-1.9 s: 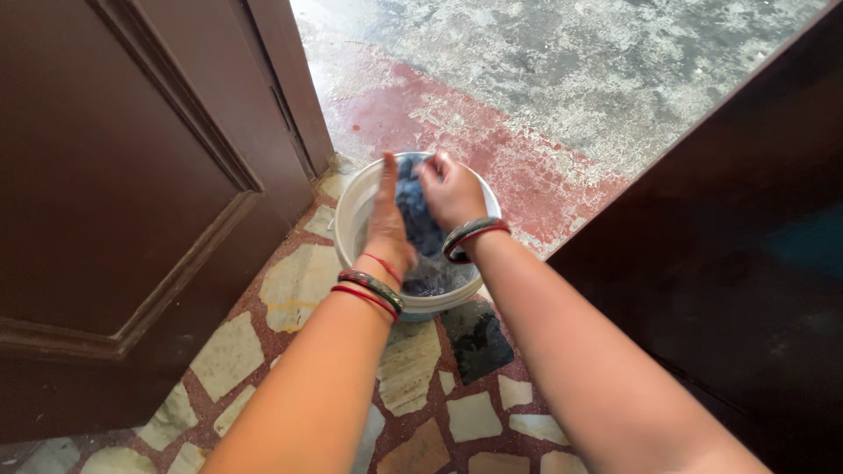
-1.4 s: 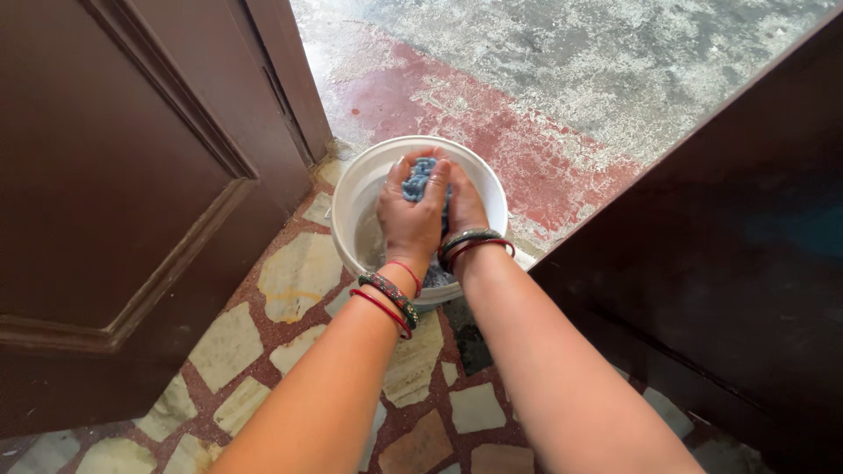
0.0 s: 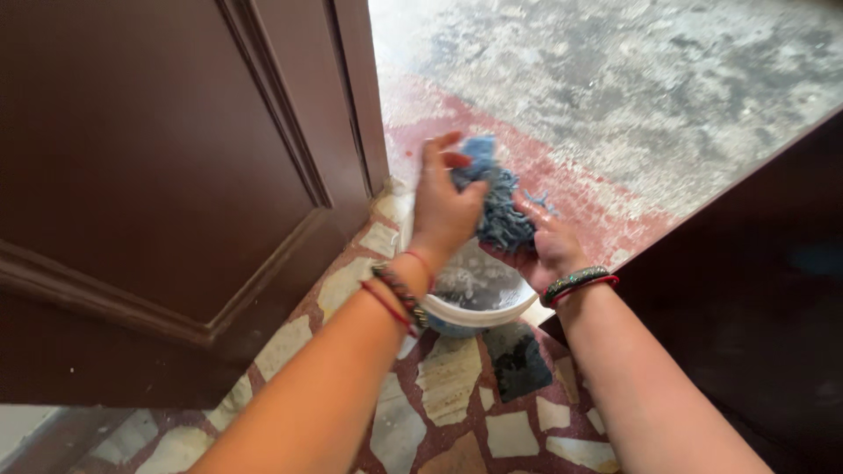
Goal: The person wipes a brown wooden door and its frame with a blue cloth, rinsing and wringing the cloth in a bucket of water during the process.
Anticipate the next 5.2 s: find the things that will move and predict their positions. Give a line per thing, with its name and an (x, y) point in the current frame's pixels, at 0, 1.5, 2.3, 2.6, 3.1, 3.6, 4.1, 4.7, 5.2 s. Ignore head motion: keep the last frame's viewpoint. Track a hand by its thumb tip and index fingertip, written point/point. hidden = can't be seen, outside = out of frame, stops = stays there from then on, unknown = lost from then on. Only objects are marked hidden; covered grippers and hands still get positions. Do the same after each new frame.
blue shaggy microfiber cloth: (495, 198) (266, 82) outside outside outside outside outside outside outside
left hand: (480, 182)/(454, 143) outside unknown
right hand: (529, 186)/(497, 193) (266, 41)/(293, 36) outside outside outside outside outside unknown

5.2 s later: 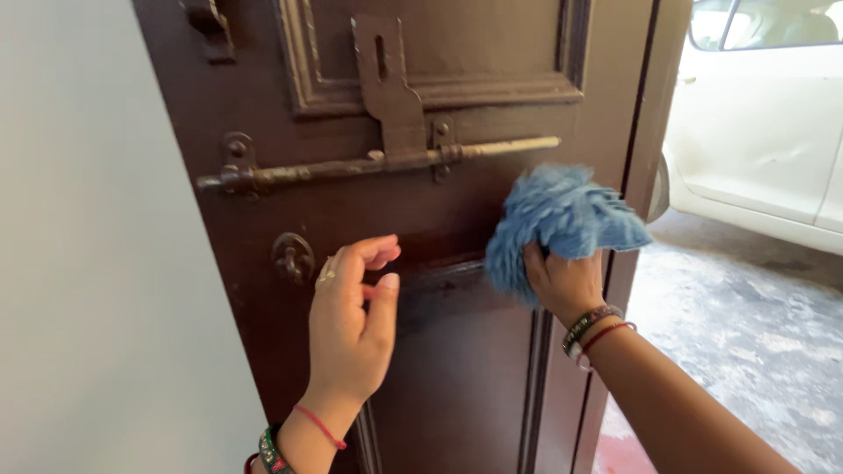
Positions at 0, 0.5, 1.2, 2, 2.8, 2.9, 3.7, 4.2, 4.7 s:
blue shaggy microfiber cloth: (558, 226) (392, 187) (393, 208) (429, 216) (523, 153) (551, 147) (581, 151) (560, 157) (362, 129)
metal sliding door bolt with hasp: (404, 158) (404, 158) (404, 158) (404, 158) (404, 158) (404, 158) (379, 163) (373, 178) (198, 195)
left hand: (390, 274)/(391, 242) (297, 158)/(281, 111) (317, 207)/(280, 146) (336, 288)/(330, 236) (432, 222)/(438, 178) (427, 217)/(436, 170) (355, 127)/(301, 48) (362, 146)/(323, 116) (310, 256)/(325, 257)
right hand: (516, 236)/(530, 205) (341, 228)/(322, 182) (380, 264)/(365, 234) (387, 270)/(369, 232) (487, 199)/(472, 161) (514, 183)/(504, 157) (532, 162)/(523, 136) (525, 135)/(537, 117) (321, 151)/(328, 149)

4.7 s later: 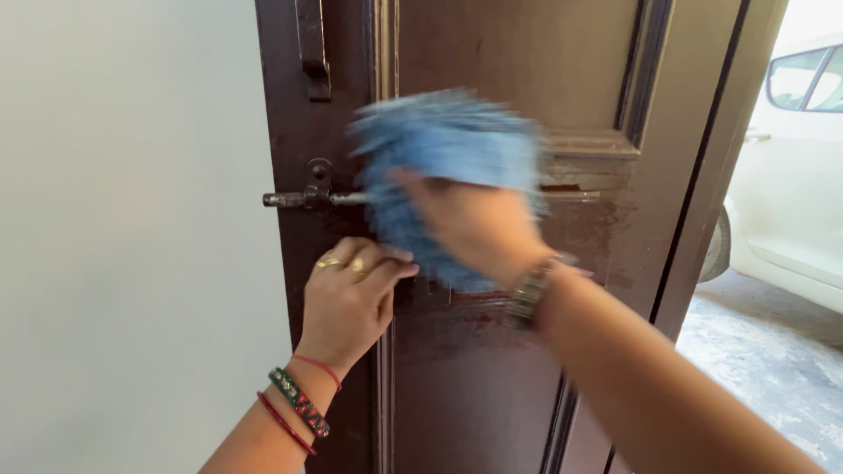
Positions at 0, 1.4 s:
blue shaggy microfiber cloth: (448, 171) (304, 192)
left hand: (392, 270)/(404, 272) (251, 265)/(231, 234)
right hand: (413, 186)/(417, 184) (275, 232)/(263, 219)

